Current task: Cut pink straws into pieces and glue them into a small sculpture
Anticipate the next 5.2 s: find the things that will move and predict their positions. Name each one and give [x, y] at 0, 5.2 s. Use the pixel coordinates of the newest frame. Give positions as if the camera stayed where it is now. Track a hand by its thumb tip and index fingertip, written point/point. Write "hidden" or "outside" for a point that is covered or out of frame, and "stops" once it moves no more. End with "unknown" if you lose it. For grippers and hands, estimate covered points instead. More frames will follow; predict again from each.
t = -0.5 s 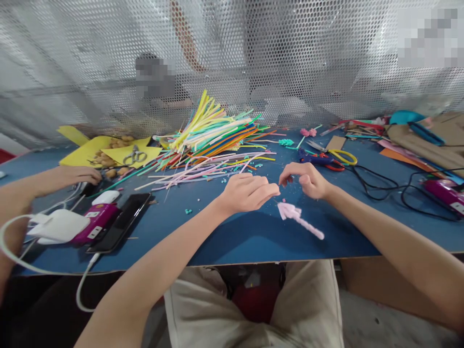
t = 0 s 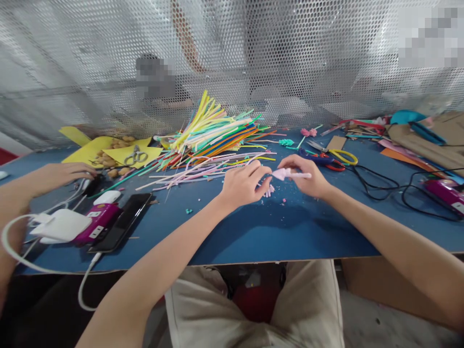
pink arrow-shaped straw sculpture: [289, 175] [279, 165]

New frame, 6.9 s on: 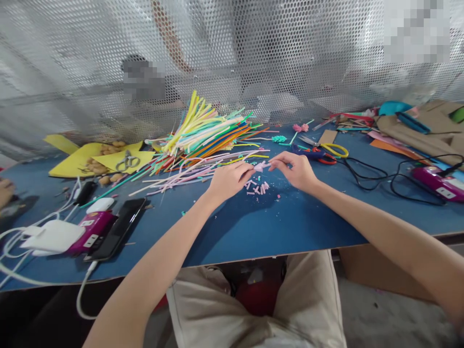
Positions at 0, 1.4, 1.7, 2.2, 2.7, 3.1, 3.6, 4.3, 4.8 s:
pink arrow-shaped straw sculpture: [265, 165] [267, 166] [275, 157] [298, 137] [279, 147] [265, 162] [264, 163] [264, 165] [268, 162]
left hand: [254, 172]/[253, 171] [258, 172]/[255, 171] [245, 165]/[244, 167] [200, 145]/[198, 148] [231, 156]/[232, 156] [255, 168]/[253, 164] [254, 168]/[253, 163] [251, 169]/[249, 170] [248, 167]/[245, 169]
right hand: [274, 162]/[270, 167] [275, 162]/[274, 170] [284, 153]/[281, 160] [306, 136]/[303, 140] [289, 147]/[287, 153] [273, 161]/[272, 166] [273, 164]/[272, 167] [272, 165]/[272, 169] [278, 162]/[280, 167]

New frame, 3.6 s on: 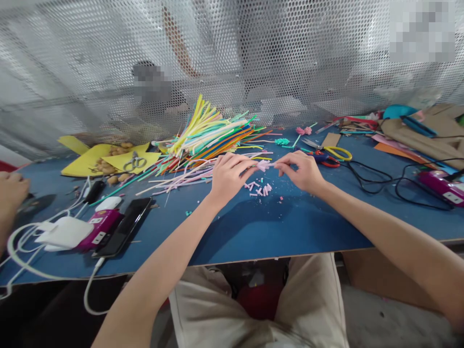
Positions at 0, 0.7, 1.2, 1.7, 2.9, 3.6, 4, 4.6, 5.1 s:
pink arrow-shaped straw sculpture: [268, 165] [267, 167] [271, 164] [284, 154] [363, 110] [329, 123] [279, 151] [269, 170] [266, 163]
left hand: [257, 170]/[256, 165] [255, 171]/[253, 172] [251, 169]/[248, 170] [240, 163]/[238, 165] [240, 163]/[238, 163] [231, 152]/[224, 154] [254, 172]/[248, 149] [257, 176]/[259, 172] [251, 170]/[254, 168]
right hand: [276, 166]/[275, 169] [275, 167]/[275, 170] [281, 164]/[283, 170] [293, 153]/[294, 160] [368, 117]/[363, 121] [335, 128]/[333, 130] [287, 152]/[289, 160] [277, 168]/[280, 176] [287, 156]/[283, 163]

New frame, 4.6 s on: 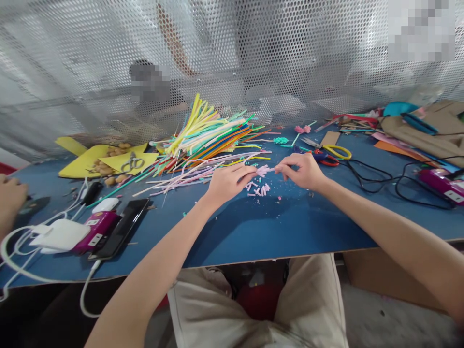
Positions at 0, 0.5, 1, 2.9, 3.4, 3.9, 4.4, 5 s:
pink arrow-shaped straw sculpture: [267, 170] [263, 163] [253, 158] [260, 170] stops
blue hot glue gun: [319, 158] [319, 158] [301, 156] [291, 163] [289, 166] stops
left hand: [254, 176]/[257, 172] [249, 170]/[252, 168] [246, 167]/[244, 169] [250, 171]/[255, 168] stops
right hand: [275, 168]/[278, 176] [285, 156]/[281, 163] [305, 150]/[301, 143] [294, 174]/[297, 173] unknown

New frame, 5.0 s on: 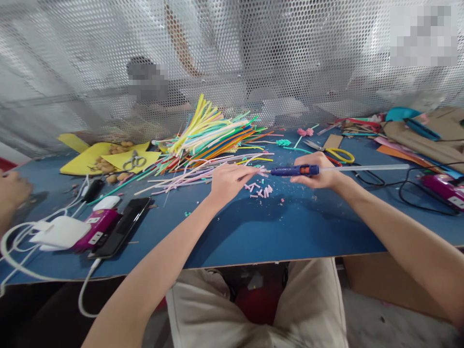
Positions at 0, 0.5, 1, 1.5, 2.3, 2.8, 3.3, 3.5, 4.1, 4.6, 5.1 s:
pink arrow-shaped straw sculpture: [264, 172] [267, 168] [259, 157] [258, 160] [261, 158] [263, 166] [269, 173] [270, 173] [270, 175] [269, 175] [270, 169]
blue hot glue gun: [294, 170] [304, 148] [312, 155] [331, 157] stops
short pink straw piece: hidden hidden hidden [258, 190] [274, 167] [276, 165] [274, 173] [274, 174] [272, 175] [271, 175] hidden
left hand: [254, 173]/[259, 171] [254, 172]/[257, 168] [249, 167]/[252, 162] [249, 166]/[251, 163] [249, 166]/[250, 169] [251, 171]/[257, 163] [251, 175]/[264, 166] [252, 175]/[266, 167] [253, 176]/[265, 171] [254, 177]/[264, 171] [254, 173]/[258, 167]
right hand: [290, 182]/[301, 179] [299, 156]/[307, 156] [311, 152]/[309, 149] [262, 194]/[258, 195] [281, 168]/[277, 167] [284, 167]/[284, 168] [281, 172]/[282, 174] [278, 173]/[280, 175] [278, 175]/[276, 173] [276, 174]/[276, 173] [283, 165]/[281, 160]

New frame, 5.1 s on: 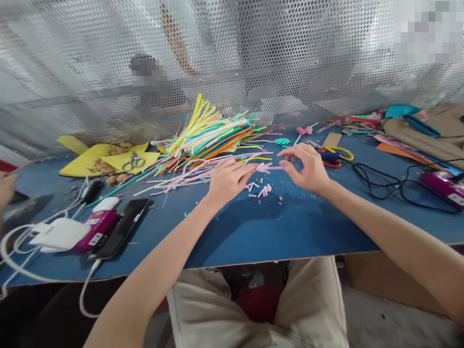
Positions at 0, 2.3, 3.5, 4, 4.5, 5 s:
pink arrow-shaped straw sculpture: [268, 168] [249, 152] [254, 157] [256, 155] [254, 153] [259, 154]
scissors with red and yellow handles: [328, 152] [326, 155] hidden [307, 147] [286, 166] [300, 157]
left hand: [253, 173]/[257, 167] [239, 161]/[242, 159] [242, 166]/[245, 159] [244, 166]/[247, 162] [244, 163]/[247, 154] [246, 164]/[248, 158]
right hand: [281, 164]/[279, 159] [322, 155]/[322, 151] unknown

